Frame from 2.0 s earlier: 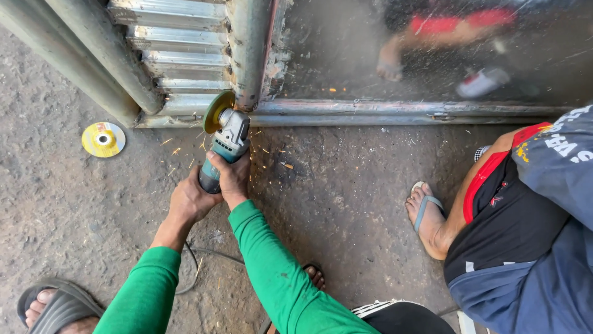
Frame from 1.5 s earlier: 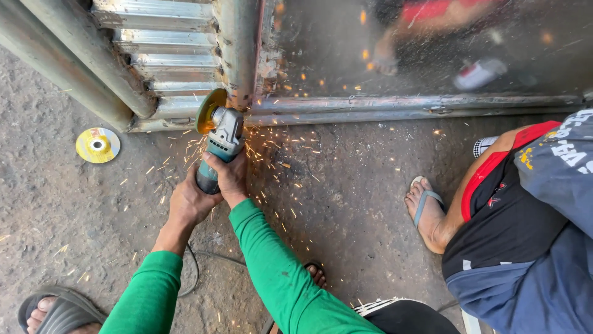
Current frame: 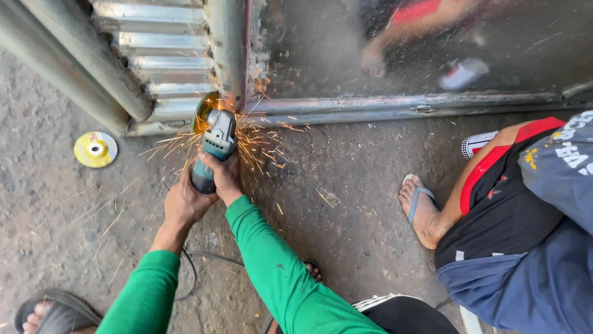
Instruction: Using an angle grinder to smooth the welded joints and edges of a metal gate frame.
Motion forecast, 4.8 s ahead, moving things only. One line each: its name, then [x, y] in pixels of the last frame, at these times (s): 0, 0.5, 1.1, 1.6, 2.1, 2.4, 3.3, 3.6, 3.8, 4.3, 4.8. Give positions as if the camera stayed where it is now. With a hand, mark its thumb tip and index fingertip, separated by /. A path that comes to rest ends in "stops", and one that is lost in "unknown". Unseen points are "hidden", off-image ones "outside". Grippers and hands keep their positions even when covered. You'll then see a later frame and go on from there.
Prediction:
teal and silver angle grinder: [215, 145] [210, 137] [203, 130] [203, 131] [205, 131] [204, 132] [201, 132] [204, 129] [206, 132] [208, 134] [194, 132]
left hand: [220, 193]/[198, 177] [213, 192]/[191, 171] [205, 182]/[189, 158] [206, 185]/[189, 159] [208, 185]/[191, 160] [207, 185]/[191, 160] [198, 185]/[184, 161] [194, 180]/[182, 154] [193, 183]/[184, 157] [199, 191]/[188, 165] [183, 191]/[168, 163]
right hand: [198, 152]/[215, 142] [194, 148]/[215, 136] [179, 134]/[210, 122] [180, 138]/[211, 127] [180, 136]/[210, 123] [180, 139]/[208, 126] [177, 138]/[207, 129] [173, 131]/[207, 123] [177, 135]/[208, 129] [187, 139]/[210, 136] [171, 131]/[197, 128]

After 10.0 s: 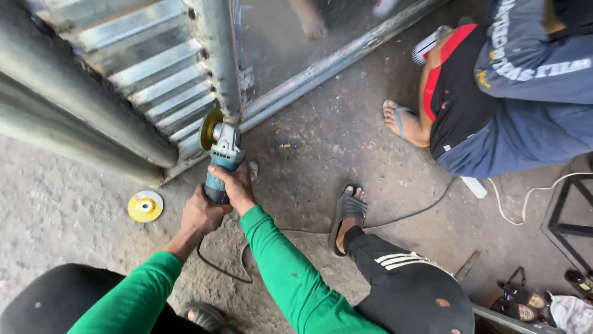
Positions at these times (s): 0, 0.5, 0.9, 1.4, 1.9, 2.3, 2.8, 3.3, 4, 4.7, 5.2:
teal and silver angle grinder: [222, 156] [216, 155] [217, 154] [219, 153] [221, 155] [216, 146] [210, 147] stops
left hand: [232, 207]/[212, 193] [231, 199]/[212, 186] [231, 200]/[210, 187] [241, 203]/[216, 191] [239, 205]/[213, 191] [233, 194]/[209, 180] [232, 193]/[207, 179] [229, 194]/[204, 179] [232, 193]/[210, 180] [233, 193]/[210, 180] [230, 197]/[204, 177]
right hand: [207, 166]/[223, 157] [203, 166]/[221, 151] [203, 166]/[221, 150] [204, 167]/[218, 152] [209, 166]/[222, 152] [203, 156]/[219, 139] [198, 158]/[218, 140] [196, 159]/[217, 140] [199, 158]/[220, 140] [196, 161]/[216, 141] [194, 157]/[214, 138]

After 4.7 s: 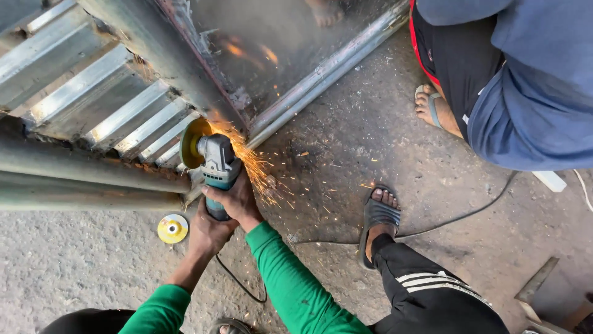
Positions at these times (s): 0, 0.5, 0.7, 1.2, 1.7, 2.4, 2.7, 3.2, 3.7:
teal and silver angle grinder: [216, 173] [216, 171] [252, 206] [217, 169] [221, 167] [223, 163] [223, 160] [220, 172] [211, 165]
left hand: [241, 216]/[220, 202] [241, 218]/[216, 198] [242, 223]/[216, 201] [238, 215]/[215, 194] [241, 213]/[220, 192] [239, 211]/[217, 187] [231, 199]/[218, 190] [242, 224]/[220, 207] [233, 214]/[211, 198]
right hand: [198, 190]/[221, 163] [196, 186]/[219, 160] [208, 194]/[221, 165] [205, 183]/[218, 160] [208, 180]/[220, 162] [209, 178]/[218, 158] [208, 175]/[217, 157] [204, 188]/[215, 172] [189, 183]/[213, 156]

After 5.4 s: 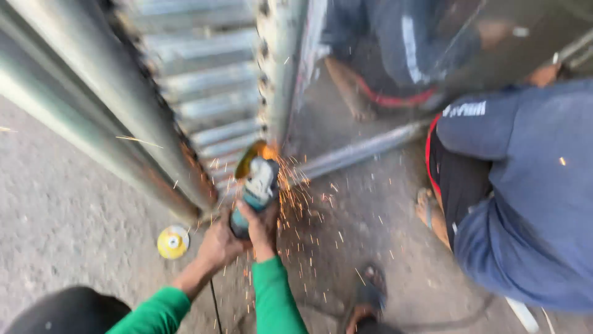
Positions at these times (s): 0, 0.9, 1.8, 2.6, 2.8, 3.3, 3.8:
teal and silver angle grinder: [255, 192] [252, 192] [251, 195] [247, 195] [249, 196] [253, 198] [263, 200]
right hand: [240, 202]/[255, 184] [237, 202]/[256, 185] [235, 206]/[257, 191] [234, 207]/[257, 190] [235, 208]/[257, 191] [236, 205]/[258, 190] [247, 205]/[267, 192]

